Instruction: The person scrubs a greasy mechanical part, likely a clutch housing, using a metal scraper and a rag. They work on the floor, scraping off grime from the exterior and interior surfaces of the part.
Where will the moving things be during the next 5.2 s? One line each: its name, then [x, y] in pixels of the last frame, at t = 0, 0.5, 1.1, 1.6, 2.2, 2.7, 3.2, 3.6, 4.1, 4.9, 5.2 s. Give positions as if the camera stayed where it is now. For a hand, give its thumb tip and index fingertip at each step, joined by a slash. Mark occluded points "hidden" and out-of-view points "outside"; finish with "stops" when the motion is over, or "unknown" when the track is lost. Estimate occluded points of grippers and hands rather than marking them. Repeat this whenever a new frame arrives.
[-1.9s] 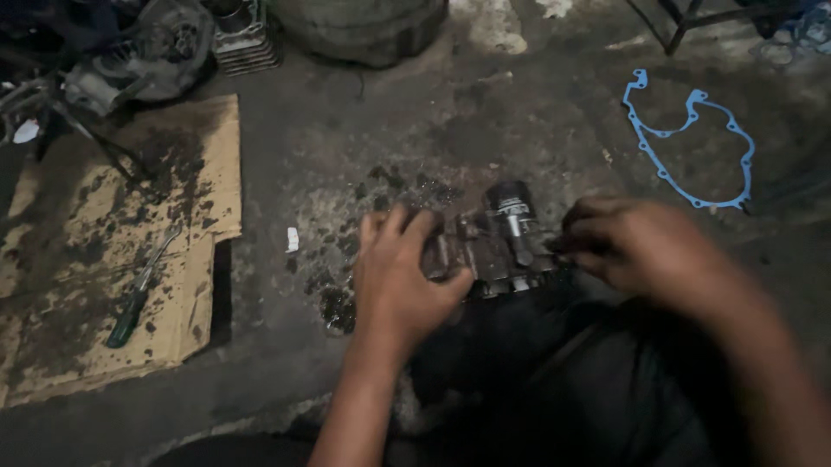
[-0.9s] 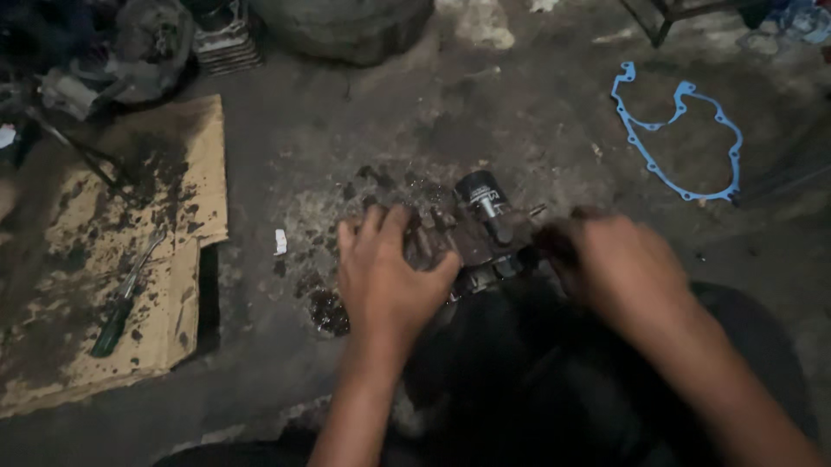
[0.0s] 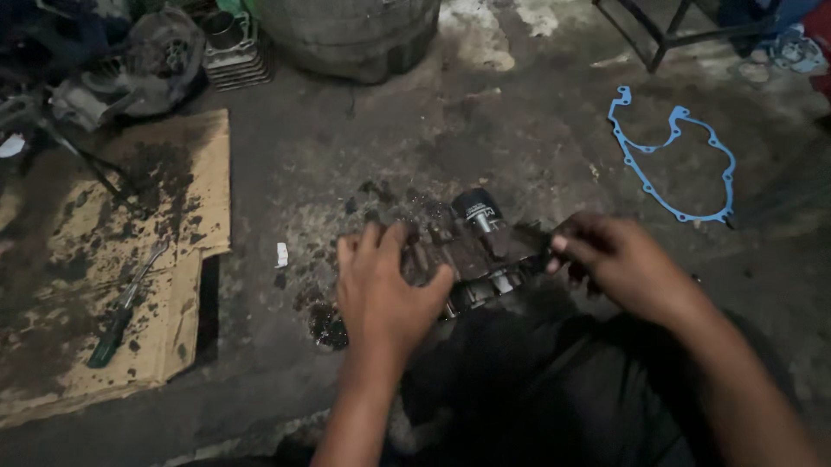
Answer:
greasy metal clutch housing with oil filter: [441, 267] [441, 267] [441, 265] [440, 265] [438, 266] [427, 264] [412, 269] [404, 275] [408, 274] [409, 265] [407, 262]
flat metal scraper: [543, 243] [574, 221] [549, 241] [550, 239] [529, 263] [513, 257] [474, 250] stops
left hand: [444, 267]/[402, 226] [441, 270]/[394, 223] [438, 266]/[395, 220] [437, 265]/[396, 221] [434, 264]/[394, 224] [414, 261]/[367, 217] [382, 257]/[341, 233] [383, 256]/[337, 230] [387, 263]/[340, 230] [389, 256]/[347, 229] [389, 261]/[355, 236]
right hand: [557, 241]/[563, 246] [580, 236]/[577, 224] [569, 245]/[562, 230] [567, 260]/[558, 236] [544, 281]/[547, 253] [522, 275]/[528, 248] [470, 253]/[477, 241] [479, 270]/[494, 238] [472, 271]/[483, 242] [475, 270]/[482, 244] [478, 268]/[487, 243]

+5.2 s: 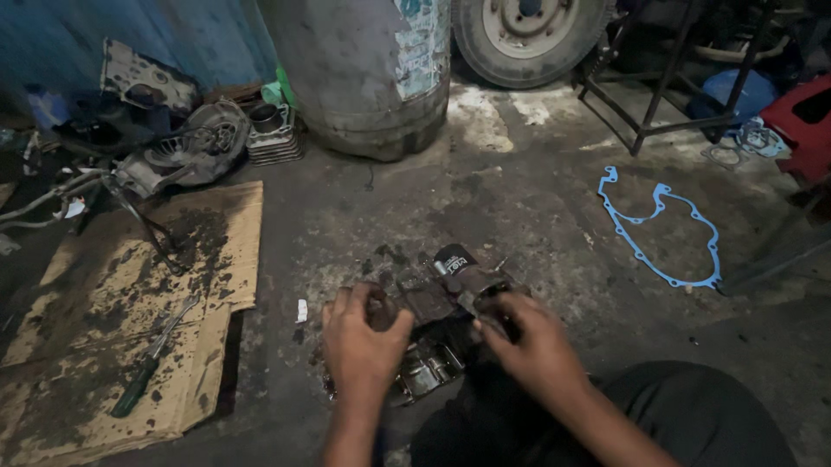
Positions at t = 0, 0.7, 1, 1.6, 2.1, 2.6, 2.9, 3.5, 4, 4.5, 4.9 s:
right hand: [483, 324]/[491, 302] [483, 335]/[489, 309] [488, 333]/[493, 306] [491, 329]/[497, 302] [492, 331]/[495, 305] [492, 337]/[494, 310] [491, 342]/[501, 305] [494, 339]/[501, 304] [494, 337]/[501, 302] [490, 333]/[501, 301] [497, 333]/[507, 297]

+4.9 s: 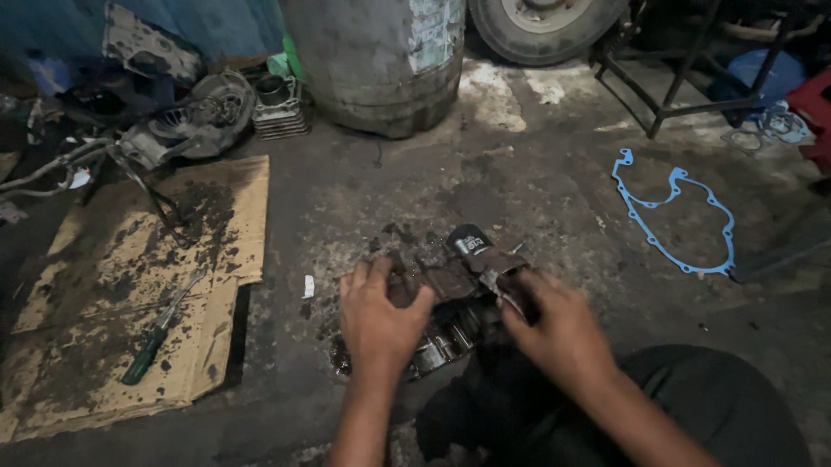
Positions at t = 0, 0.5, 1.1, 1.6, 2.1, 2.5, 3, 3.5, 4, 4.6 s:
greasy metal clutch housing with oil filter: [432, 298] [437, 299] [430, 295] [438, 295] [444, 297] [432, 298] [447, 302] [460, 302] stops
flat metal scraper: [504, 292] [510, 290] [505, 290] [505, 293] [525, 243] [511, 287] [524, 279] [541, 286] [528, 306] [497, 294]
left hand: [424, 288]/[382, 257] [429, 290]/[388, 259] [424, 285]/[384, 254] [427, 288]/[391, 259] [432, 298]/[389, 262] [414, 294]/[384, 264] [433, 301]/[409, 263] [457, 298]/[426, 251] [464, 301]/[428, 248] [483, 299]/[447, 262]
right hand: [509, 307]/[520, 271] [513, 308]/[523, 278] [513, 301]/[516, 273] [511, 311]/[518, 277] [518, 246]/[528, 226] [520, 305]/[525, 270] [534, 284]/[544, 251] [555, 306]/[562, 281] [528, 328]/[539, 297] [514, 309]/[510, 286]

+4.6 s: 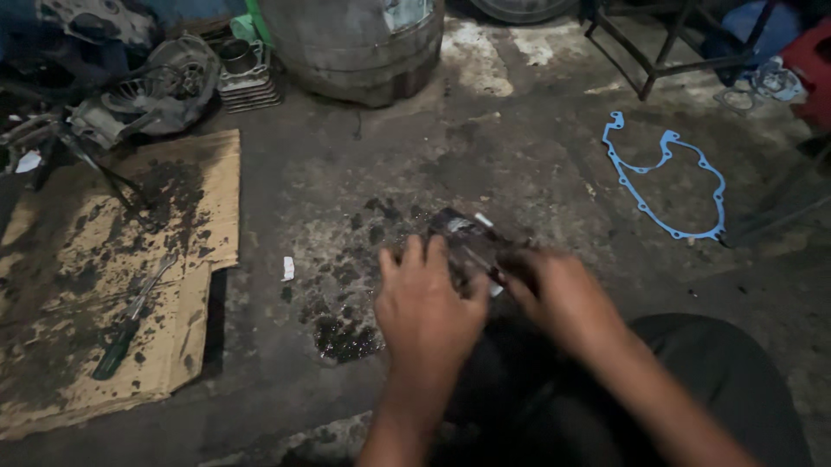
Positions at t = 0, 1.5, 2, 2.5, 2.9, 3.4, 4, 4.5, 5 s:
greasy metal clutch housing with oil filter: [452, 275] [462, 274] [462, 275] [457, 283] [452, 284] [442, 294] [441, 292] [439, 297] [429, 289]
flat metal scraper: [491, 269] [512, 255] [543, 219] [525, 235] [535, 246] [513, 257] [534, 268] [547, 263] [511, 285]
left hand: [476, 276]/[437, 237] [477, 271]/[458, 257] [487, 272]/[441, 256] [478, 305]/[438, 259] [455, 305]/[431, 246] [421, 285]/[390, 248] [420, 285]/[389, 249] [411, 281]/[385, 251] [397, 272]/[365, 247]
right hand: [509, 284]/[505, 260] [516, 261]/[527, 243] [559, 235]/[558, 198] [541, 243]/[520, 213] [547, 257]/[540, 218] [525, 268]/[522, 232] [528, 267]/[525, 240] [551, 268]/[546, 220] [516, 279]/[519, 258]

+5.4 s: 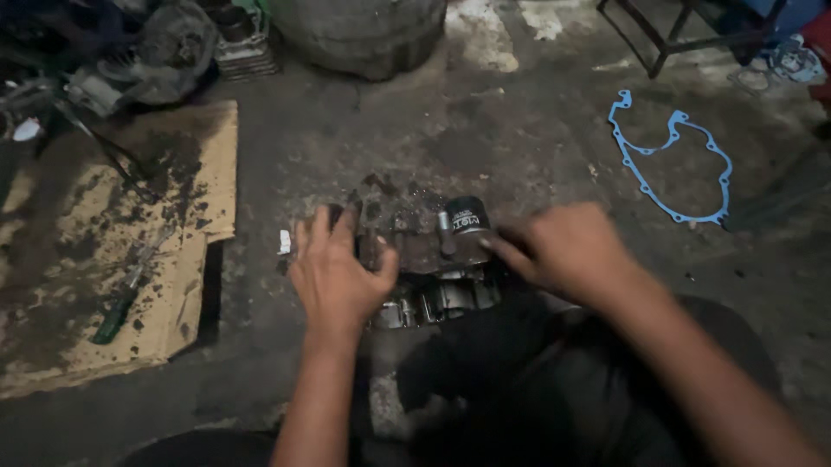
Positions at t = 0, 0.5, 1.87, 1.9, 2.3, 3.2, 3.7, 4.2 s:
flat metal scraper: [493, 244] [506, 267] [430, 246] [425, 240] [549, 199] [511, 238] [500, 214] [514, 235]
left hand: [383, 246]/[352, 211] [390, 242]/[349, 219] [412, 248]/[369, 220] [414, 251]/[371, 219] [400, 250]/[370, 213] [370, 234]/[344, 209] [368, 240]/[344, 216] [363, 234]/[342, 210]
right hand: [490, 249]/[504, 237] [507, 245]/[515, 237] [448, 240]/[454, 269] [437, 240]/[438, 273] [562, 205]/[565, 206] [516, 235]/[522, 234] [500, 215]/[520, 210] [513, 231]/[520, 224]

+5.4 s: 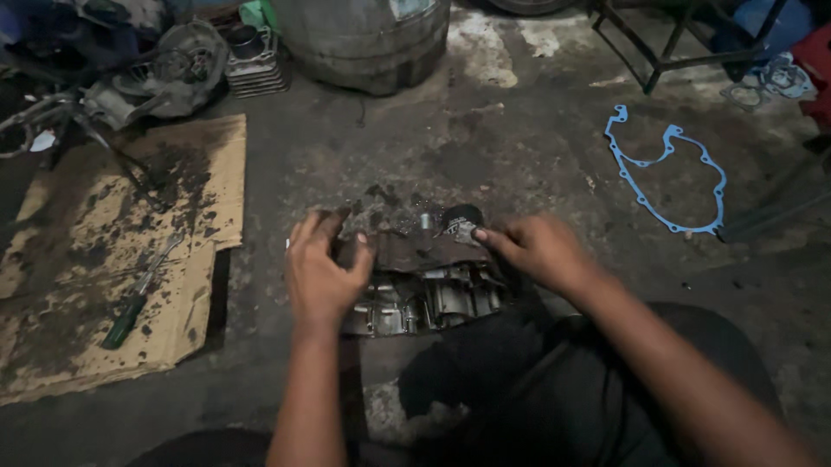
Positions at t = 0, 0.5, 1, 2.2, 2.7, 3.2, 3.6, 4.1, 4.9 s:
greasy metal clutch housing with oil filter: [409, 271] [410, 277] [403, 265] [356, 273] stops
flat metal scraper: [473, 233] [487, 236] [523, 212] [508, 199] [558, 159] [504, 183] [464, 200] [449, 256] [455, 188]
black rag: [470, 358] [470, 358] [470, 358] [470, 358] [512, 285] [532, 254] [513, 275] [418, 265] [494, 263]
left hand: [361, 239]/[339, 215] [365, 239]/[342, 214] [335, 229]/[319, 213] [428, 268]/[411, 250] [471, 244]/[468, 248] [521, 250]/[507, 218] [491, 236]/[470, 203] [351, 196]/[363, 183] [476, 211]/[471, 208]
right hand: [482, 237]/[502, 249] [493, 233]/[509, 238] [531, 217]/[535, 206] [516, 222]/[505, 218] [571, 171]/[550, 186] [548, 237]/[543, 198] [510, 275]/[496, 252] [460, 281]/[458, 251] [489, 280]/[493, 246]

